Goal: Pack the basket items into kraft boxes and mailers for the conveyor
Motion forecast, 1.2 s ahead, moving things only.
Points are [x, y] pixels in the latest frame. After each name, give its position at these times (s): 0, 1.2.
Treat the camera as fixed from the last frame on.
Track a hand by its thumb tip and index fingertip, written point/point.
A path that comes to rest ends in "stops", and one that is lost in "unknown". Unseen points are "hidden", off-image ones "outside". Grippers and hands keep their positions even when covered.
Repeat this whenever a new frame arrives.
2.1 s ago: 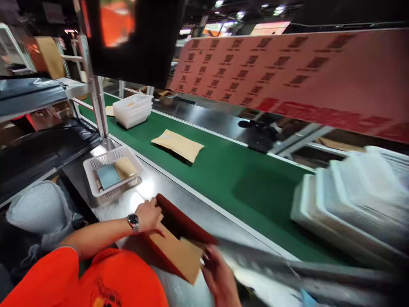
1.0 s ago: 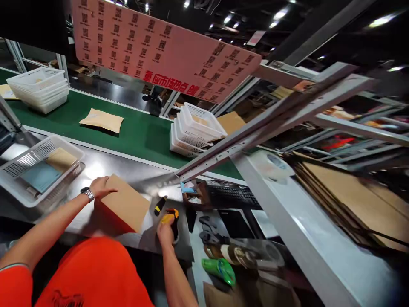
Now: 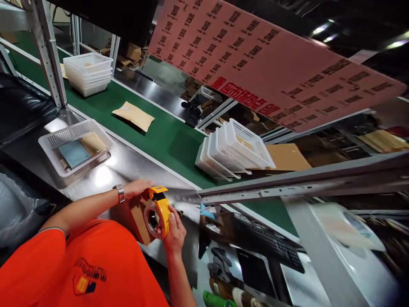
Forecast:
right hand: [170, 212]/[165, 205] [157, 219]/[158, 208]

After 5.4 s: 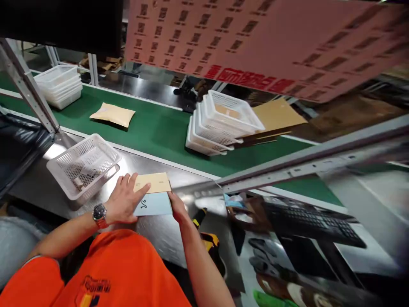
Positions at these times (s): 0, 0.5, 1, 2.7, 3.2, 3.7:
kraft cardboard box: [153, 203] [151, 205] [148, 206] [142, 204] [150, 211] [158, 218]
yellow tape dispenser: [212, 252] [212, 252] [212, 252] [212, 252] [215, 252] [209, 237]
blue and beige product packs: [152, 194] [142, 203] [142, 203] hidden hidden hidden
left hand: [135, 216]/[149, 183] [113, 179]/[116, 174] [92, 173]/[87, 178] [138, 198]/[122, 177] unknown

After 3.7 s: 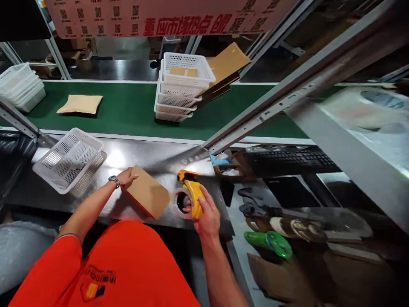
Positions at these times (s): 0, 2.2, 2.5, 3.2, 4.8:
kraft cardboard box: [147, 193] hidden [142, 193] [144, 191] [157, 189]
yellow tape dispenser: [190, 196] [157, 196] [157, 195] [178, 210] hidden
right hand: [194, 196]/[195, 187] [155, 199]/[152, 185] [157, 201]/[153, 186] [175, 212]/[176, 201] [149, 188]/[160, 179]

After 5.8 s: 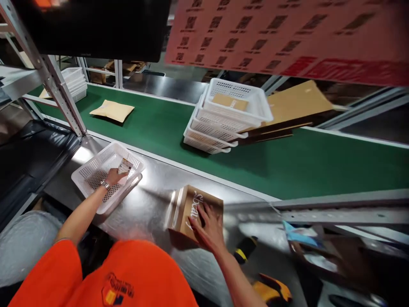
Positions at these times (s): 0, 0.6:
kraft cardboard box: [195, 215] [210, 229]
white shipping label: [125, 169] [184, 214]
left hand: [127, 174]/[125, 175] [181, 201]/[176, 203]
right hand: [190, 214]/[192, 206] [183, 232]/[176, 229]

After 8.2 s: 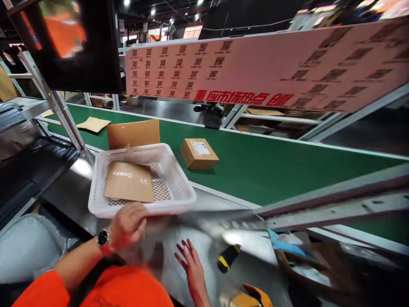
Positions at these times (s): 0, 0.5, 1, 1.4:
stack of white baskets with flat cartons: [141, 180] [135, 182] [119, 175] [120, 175]
kraft card with white lettering: [129, 182] [129, 182] [111, 178] [124, 167]
left hand: [142, 222]/[151, 217] [120, 231]/[128, 214] [139, 222]/[145, 214] [138, 218]/[144, 203]
right hand: [186, 245]/[184, 238] [150, 193]/[144, 192] [115, 195]/[114, 173] [128, 183]/[120, 168]

